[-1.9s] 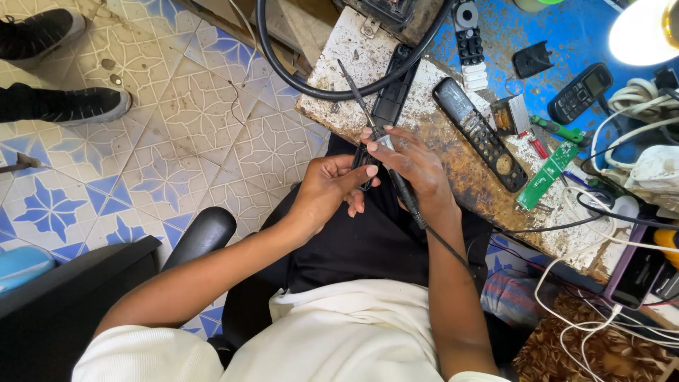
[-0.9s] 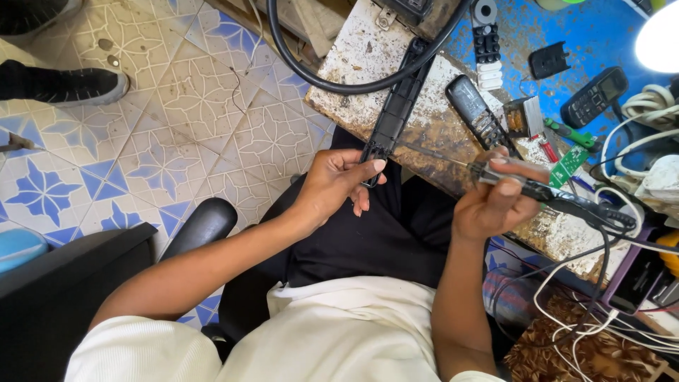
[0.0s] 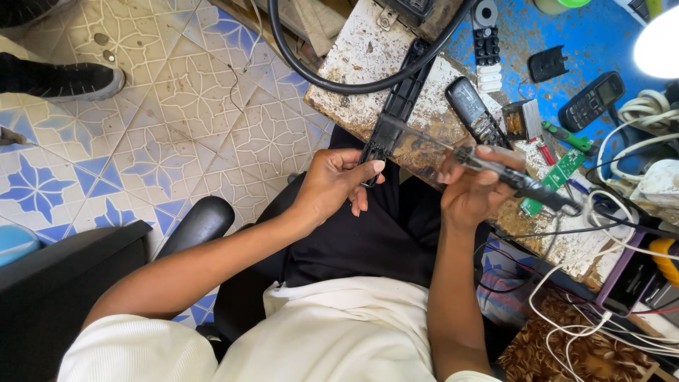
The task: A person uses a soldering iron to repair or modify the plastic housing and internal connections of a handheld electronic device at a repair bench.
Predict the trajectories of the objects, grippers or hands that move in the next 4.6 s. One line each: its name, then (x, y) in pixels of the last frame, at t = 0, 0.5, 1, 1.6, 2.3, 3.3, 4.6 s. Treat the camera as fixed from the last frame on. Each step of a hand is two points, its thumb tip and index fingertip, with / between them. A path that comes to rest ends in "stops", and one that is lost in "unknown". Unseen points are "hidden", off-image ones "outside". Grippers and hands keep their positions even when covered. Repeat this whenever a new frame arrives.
soldering iron: (483, 164) (407, 145) (407, 145) (551, 102) (410, 109) (435, 158) (429, 145)
small metal transformer: (522, 120) (522, 120) (522, 120) (517, 118) hidden (403, 116) (395, 112)
long black remote back housing: (397, 109) (395, 109) (398, 108) (397, 109) (385, 134) (396, 122) (392, 123)
right hand: (499, 171)/(482, 146) (393, 148)/(387, 137) (398, 158)/(394, 145) (506, 122)/(522, 103) (396, 131)/(376, 112) (402, 171)/(409, 153) (397, 157)/(405, 136)

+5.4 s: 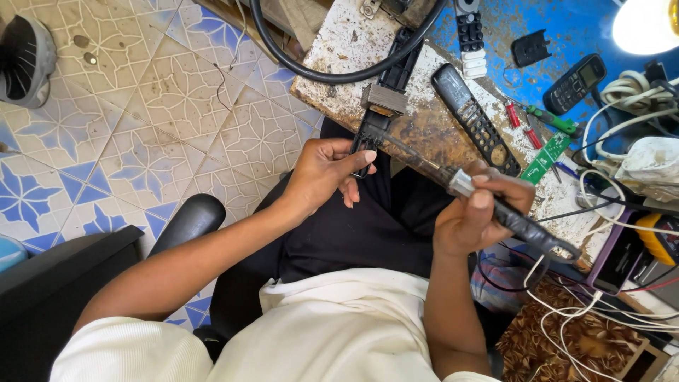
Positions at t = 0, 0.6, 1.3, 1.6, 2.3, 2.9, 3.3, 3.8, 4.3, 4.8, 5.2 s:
soldering iron: (466, 186) (452, 163) stops
right hand: (488, 190)/(486, 188) (479, 157)/(475, 159) (476, 157)/(471, 157) (476, 157)/(472, 159) (474, 155)/(468, 161) (472, 153)/(467, 158) (474, 152)/(468, 159) stops

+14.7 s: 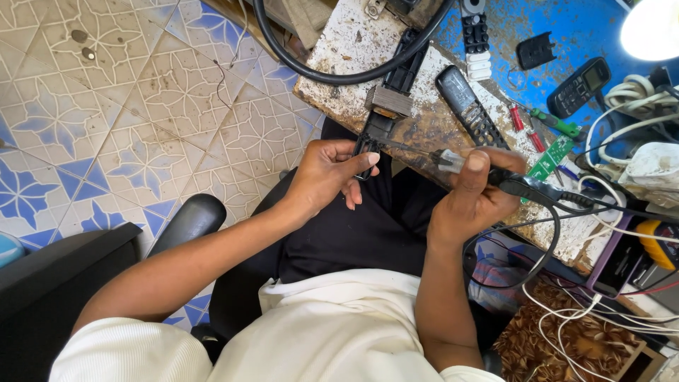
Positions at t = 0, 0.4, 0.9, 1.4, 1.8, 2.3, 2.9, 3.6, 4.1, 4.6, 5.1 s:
soldering iron: (453, 162) (450, 162) (450, 163) (451, 163) (447, 164) (449, 161) (452, 158) (456, 158) (452, 161) (465, 166) (478, 196)
left hand: (374, 158)/(378, 156) (374, 157)/(378, 155) (374, 159)/(378, 155) (374, 159)/(378, 155) (374, 158)/(378, 156) (374, 158)/(378, 156) (374, 158)/(378, 156) (373, 158)/(378, 154) (373, 158)/(378, 155) (374, 159)/(378, 156) (377, 158)/(373, 175)
right hand: (481, 150)/(470, 156) (476, 150)/(470, 155) (480, 149)/(467, 153) (481, 154)/(467, 157) (478, 151)/(466, 156) (478, 150)/(468, 156) (479, 147)/(469, 151) (484, 150)/(473, 154) (478, 150)/(470, 154) (483, 156)/(482, 155) (480, 206)/(500, 188)

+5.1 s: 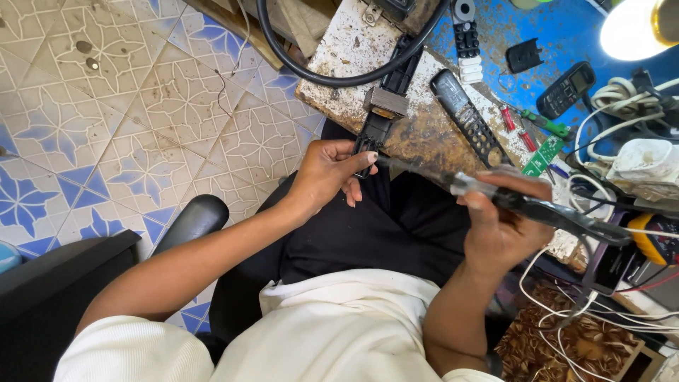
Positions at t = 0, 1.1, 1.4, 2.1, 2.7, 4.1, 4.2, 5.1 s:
soldering iron: (472, 187) (430, 167) (431, 165) (434, 168) (432, 166) (475, 153) (474, 152) (467, 151)
left hand: (375, 154)/(371, 171) (372, 156)/(375, 156) stops
right hand: (474, 195)/(493, 179) (434, 160)/(443, 163) (437, 156)/(443, 160) (442, 153)/(445, 160) (440, 156)/(443, 163) (496, 146)/(485, 145) (493, 144)/(481, 143) (489, 143)/(479, 140)

